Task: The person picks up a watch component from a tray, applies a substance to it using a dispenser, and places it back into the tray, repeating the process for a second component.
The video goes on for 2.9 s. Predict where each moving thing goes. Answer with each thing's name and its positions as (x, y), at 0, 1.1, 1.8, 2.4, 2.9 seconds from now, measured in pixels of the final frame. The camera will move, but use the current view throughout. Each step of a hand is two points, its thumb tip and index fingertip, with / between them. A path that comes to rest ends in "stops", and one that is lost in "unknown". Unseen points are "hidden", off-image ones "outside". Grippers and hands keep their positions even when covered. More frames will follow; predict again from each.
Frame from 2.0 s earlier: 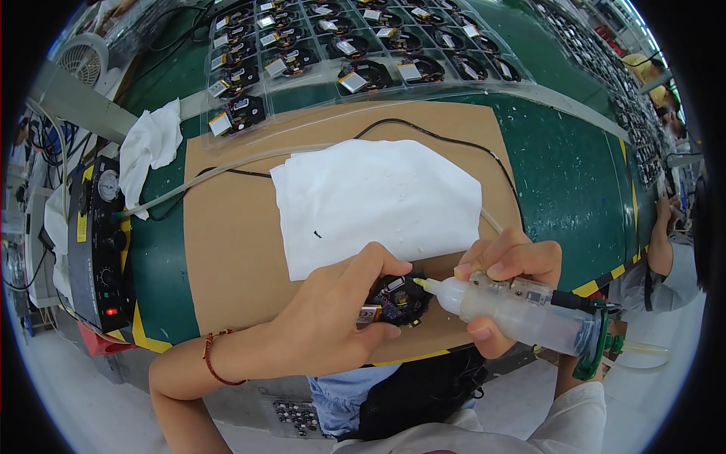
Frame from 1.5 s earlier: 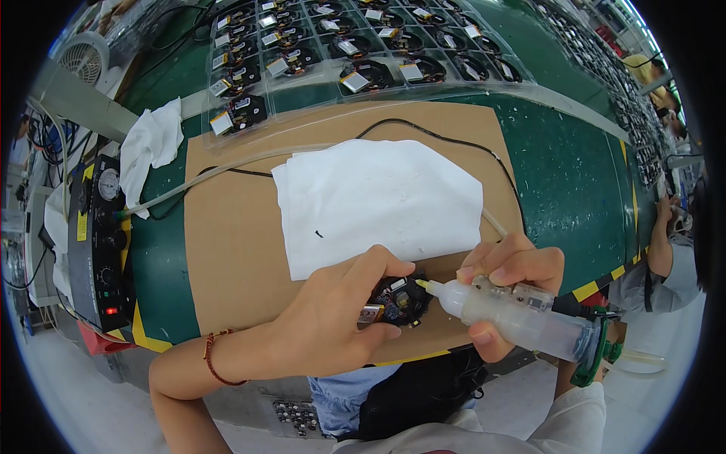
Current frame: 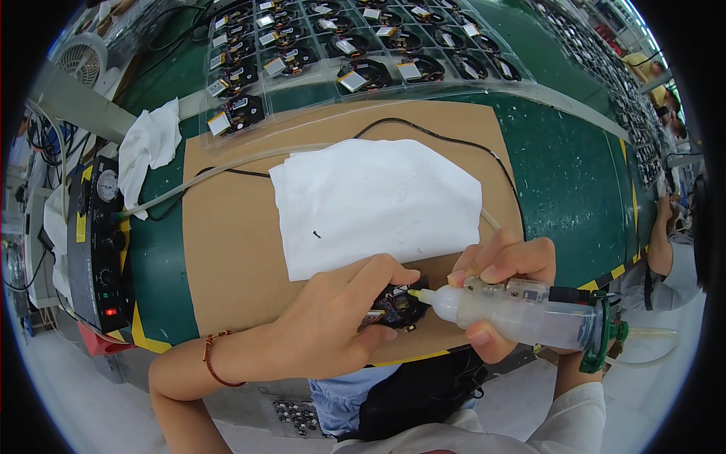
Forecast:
clear glue dispenser syringe: (522, 314) (522, 315) (539, 310) (540, 311) (519, 341)
round black watch component: (399, 305) (398, 307) (396, 295) (390, 276) (385, 278)
left hand: (392, 332)/(414, 276) (392, 333)/(409, 278) (392, 325)/(401, 264) (398, 299)/(376, 247) (386, 284)/(374, 253)
right hand: (455, 351)/(496, 268) (455, 356)/(498, 269) (498, 356)/(532, 259) (500, 346)/(540, 264) (455, 380)/(499, 306)

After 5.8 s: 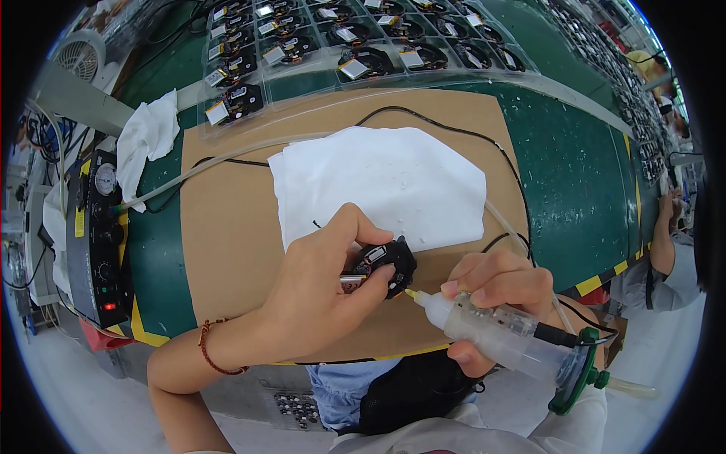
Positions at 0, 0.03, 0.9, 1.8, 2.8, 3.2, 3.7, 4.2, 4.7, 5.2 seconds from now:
clear glue dispenser syringe: (505, 337) (504, 337) (503, 338) (519, 331) (508, 327) (512, 323) (509, 323) (511, 321) (543, 290) (517, 224)
round black watch component: (385, 268) (384, 268) (385, 268) (385, 270) (384, 272) (384, 271) (384, 271) (388, 273) (388, 282) (290, 71)
left hand: (386, 274)/(375, 244) (386, 274)/(375, 245) (388, 273)/(374, 246) (388, 276)/(377, 249) (387, 276)/(377, 250) (386, 275)/(378, 249) (386, 275)/(376, 249) (388, 276)/(378, 250) (388, 279)/(378, 249) (296, 121)/(289, 61)
right hand: (439, 360)/(463, 314) (441, 361)/(464, 314) (435, 362)/(458, 313) (448, 366)/(488, 297) (438, 345)/(481, 279) (439, 352)/(490, 279) (437, 347)/(478, 281) (437, 347)/(476, 279) (478, 297)/(540, 230) (461, 218)/(492, 179)

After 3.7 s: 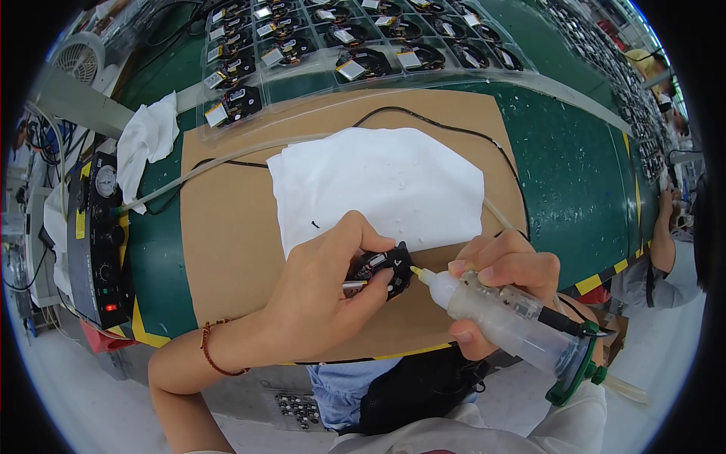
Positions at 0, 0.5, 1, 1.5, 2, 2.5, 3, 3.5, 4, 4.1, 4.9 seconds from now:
clear glue dispenser syringe: (508, 322) (510, 321) (542, 290) (516, 223) (498, 226) (491, 223) (508, 211) (461, 264) (537, 236) (551, 257) (475, 365)
round black watch component: (382, 271) (386, 273) (386, 280) (287, 76) (303, 82) stops
round black watch component: (363, 66) (363, 66) (363, 66) (363, 66) (363, 66) (363, 69) (386, 118) (396, 260) (400, 278) (396, 271) (405, 276)
left hand: (385, 275)/(375, 249) (387, 276)/(377, 250) (387, 279)/(377, 249) (295, 122)/(287, 63) (296, 97)/(299, 58) (351, 69)/(321, 64) (372, 109)/(363, 97) (392, 239)/(385, 227) (396, 317)/(403, 245) (396, 311)/(394, 244) (399, 303)/(396, 248)
right hand: (436, 346)/(476, 280) (437, 347)/(475, 278) (477, 296)/(538, 229) (460, 218)/(490, 178) (446, 224)/(479, 181) (439, 223)/(473, 178) (452, 207)/(474, 152) (422, 237)/(434, 210) (474, 229)/(516, 174) (492, 249)/(535, 189) (418, 354)/(454, 324)

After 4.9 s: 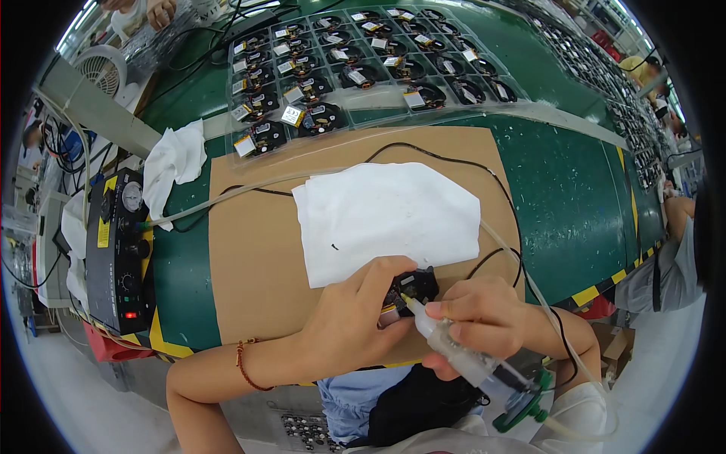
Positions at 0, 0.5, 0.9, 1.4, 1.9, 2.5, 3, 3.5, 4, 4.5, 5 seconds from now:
clear glue dispenser syringe: (474, 363) (469, 363) (469, 364) (469, 363) (466, 364) (469, 364) (478, 357) (483, 354) (485, 350) (493, 340) (501, 332)
left hand: (407, 315)/(403, 266) (405, 314)/(398, 266) (403, 314)/(398, 266) (409, 314)/(393, 265) stops
right hand: (423, 356)/(453, 327) (420, 364)/(455, 339) (420, 362)/(456, 338) (421, 358)/(458, 335) (418, 356)/(454, 340) (421, 356)/(457, 340) (425, 358)/(463, 327) (428, 360)/(461, 324) (431, 358)/(462, 321) (437, 351)/(469, 309) (438, 354)/(484, 297)

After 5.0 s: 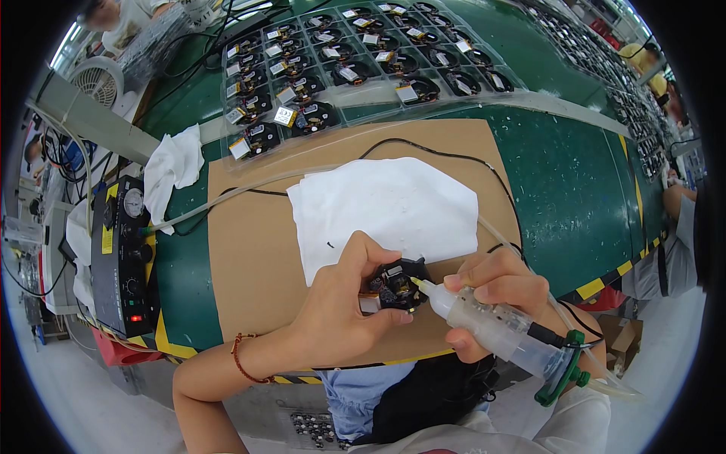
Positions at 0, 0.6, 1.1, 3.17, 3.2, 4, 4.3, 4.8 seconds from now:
clear glue dispenser syringe: (499, 330) (503, 326) (503, 325) (511, 314) (511, 314) (508, 316) (509, 314) (513, 311)
left hand: (406, 314)/(387, 261) (406, 314)/(387, 261) (406, 314)/(387, 262) (401, 318)/(397, 273) (401, 318)/(397, 273) (401, 319)/(395, 273) stops
right hand: (436, 352)/(480, 294) (440, 343)/(483, 288) (440, 338)/(489, 283) (445, 337)/(488, 273) (445, 337)/(487, 273) (437, 336)/(483, 275) (440, 337)/(484, 274) (446, 332)/(490, 270)

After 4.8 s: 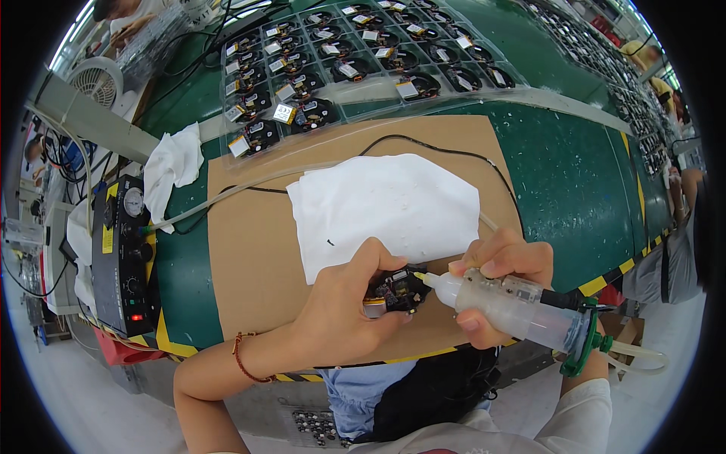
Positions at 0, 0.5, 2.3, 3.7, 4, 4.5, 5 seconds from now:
clear glue dispenser syringe: (515, 310) (527, 311) (496, 336) stops
round black watch component: (400, 288) (404, 279) (393, 275) stops
left hand: (405, 313)/(393, 266) (415, 308)/(392, 259) (396, 281)/(378, 261) stops
right hand: (447, 331)/(492, 268) (458, 333)/(507, 266) (430, 349)/(463, 295) stops

